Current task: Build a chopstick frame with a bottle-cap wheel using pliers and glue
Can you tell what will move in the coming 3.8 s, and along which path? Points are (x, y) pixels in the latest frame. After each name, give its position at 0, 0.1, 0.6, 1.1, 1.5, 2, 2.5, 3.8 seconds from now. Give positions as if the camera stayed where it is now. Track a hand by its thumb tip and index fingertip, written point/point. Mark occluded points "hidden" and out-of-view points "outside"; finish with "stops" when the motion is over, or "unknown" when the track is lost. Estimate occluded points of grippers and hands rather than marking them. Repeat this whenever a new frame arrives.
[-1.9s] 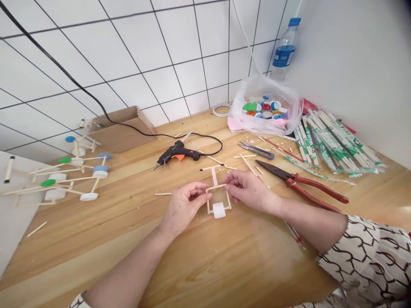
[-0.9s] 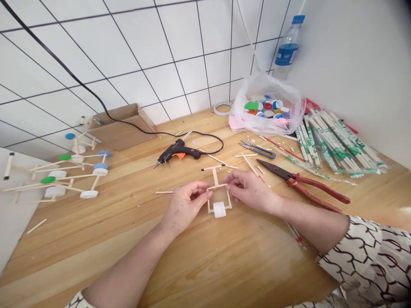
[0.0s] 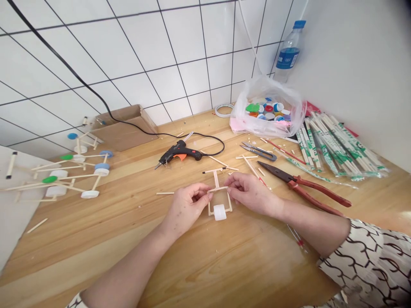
left hand: (214, 194)/(214, 192) (214, 195)/(214, 192) (214, 194)/(214, 193) (214, 194)/(214, 195) (214, 195)/(215, 195) (213, 197)/(215, 198) (214, 198)/(213, 201) (212, 192)/(209, 196)
right hand: (228, 191)/(226, 191) (227, 191)/(226, 191) (228, 192)/(226, 193) (228, 192)/(224, 192) (228, 193)/(224, 191) (229, 193)/(223, 190) (229, 196)/(224, 193) (224, 205)/(234, 211)

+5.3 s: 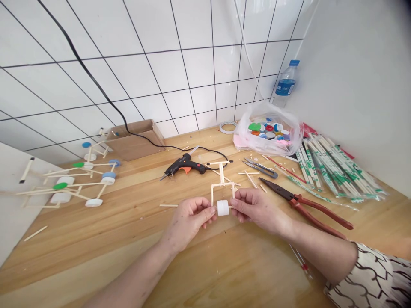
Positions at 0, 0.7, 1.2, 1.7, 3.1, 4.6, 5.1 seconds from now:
chopstick frame with white bottle-cap wheel: (222, 190) (222, 189) (222, 189) (222, 188) (214, 196) (205, 204) (216, 202)
left hand: (219, 208)/(214, 215) (217, 205)/(215, 213) (216, 205)/(213, 215) (216, 204)/(215, 213) (211, 195)/(210, 200) (211, 199)/(210, 204) (213, 199)/(212, 205)
right hand: (226, 202)/(234, 210) (226, 200)/(233, 209) (226, 208)/(235, 213) (225, 208)/(235, 211) (224, 206)/(231, 223) (230, 206)/(237, 219) (300, 216)/(303, 195)

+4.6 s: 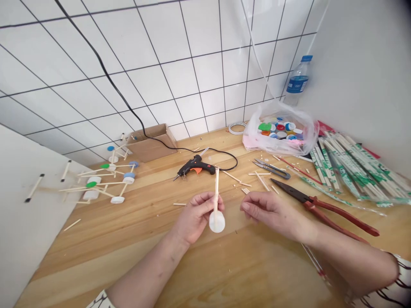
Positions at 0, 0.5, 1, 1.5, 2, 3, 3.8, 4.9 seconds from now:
chopstick frame with white bottle-cap wheel: (216, 204) (227, 201) (220, 192) (218, 196) (228, 208) (227, 213) stops
red-handled pliers: (315, 204) (314, 204) (323, 193) (234, 225) (238, 199) (242, 205) (241, 207) (241, 209)
left hand: (222, 198)/(221, 203) (224, 198)/(223, 205) (213, 192)/(213, 194) (212, 194)/(211, 198) (225, 202)/(223, 210) (220, 209)/(220, 215) (214, 209)/(215, 213) (224, 221)/(222, 210)
right hand: (241, 206)/(248, 219) (316, 219)/(319, 197) (333, 213)/(328, 197) (247, 239)/(236, 226) (250, 207)/(241, 197) (252, 213)/(242, 203) (255, 215)/(244, 202) (253, 218)/(247, 207)

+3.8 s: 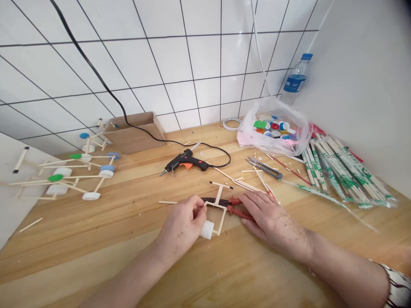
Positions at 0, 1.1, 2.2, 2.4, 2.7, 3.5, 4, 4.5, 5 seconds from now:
left hand: (204, 209)/(204, 213) (213, 221)/(212, 210) (217, 217)/(207, 207) (206, 198)/(201, 205) (195, 192)/(193, 199) (190, 188)/(192, 195) stops
right hand: (246, 216)/(236, 202) (244, 219)/(238, 207) (249, 213)/(246, 207) (264, 193)/(259, 192) (271, 182)/(269, 188) (263, 188)/(259, 190) (267, 185)/(261, 187) (262, 190)/(260, 194) (260, 188)/(257, 190)

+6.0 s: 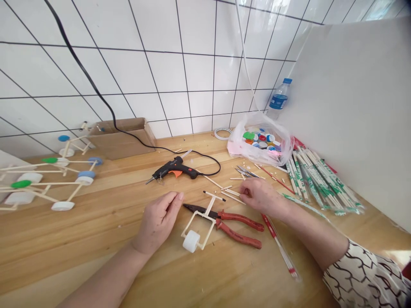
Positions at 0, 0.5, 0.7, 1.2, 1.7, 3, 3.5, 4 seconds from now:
short chopstick piece: (234, 192) (235, 193) (235, 190) (225, 237) (227, 226) (229, 211) (225, 226) (226, 227)
short chopstick piece: (233, 194) (233, 195) (234, 191) (226, 238) (230, 227) (233, 214) (229, 228) (229, 228)
left hand: (182, 197)/(178, 211) (182, 198)/(180, 209) (182, 198)/(184, 203) (207, 246)/(218, 244) (218, 239)/(216, 263) (202, 221)/(208, 221) (214, 234)/(220, 246) (219, 245)/(225, 241)
right hand: (245, 195)/(243, 199) (244, 193)/(243, 199) (245, 191)/(244, 197) (233, 236)/(228, 241) (223, 237)/(217, 243) (226, 212)/(224, 219) (221, 230)/(219, 235) (218, 241)/(220, 247)

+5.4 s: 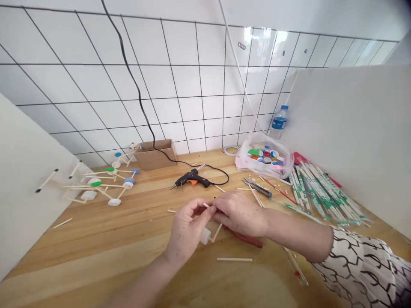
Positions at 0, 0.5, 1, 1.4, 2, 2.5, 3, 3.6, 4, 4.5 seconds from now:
black hot glue gun: (192, 177) (190, 177) (188, 163) (233, 157) (241, 191) (239, 201) stops
short chopstick piece: (209, 206) (194, 197) (200, 201) (197, 201) (202, 203) (204, 205) stops
left hand: (216, 206)/(216, 209) (191, 189)/(193, 196) (198, 197)/(200, 202) (194, 193)/(200, 200) (203, 201)/(205, 201) (205, 203)/(209, 204) stops
right hand: (211, 215)/(217, 219) (203, 179)/(204, 175) (198, 175)/(196, 173) (240, 162)/(240, 167) (250, 203)/(243, 194) (246, 212)/(247, 214) stops

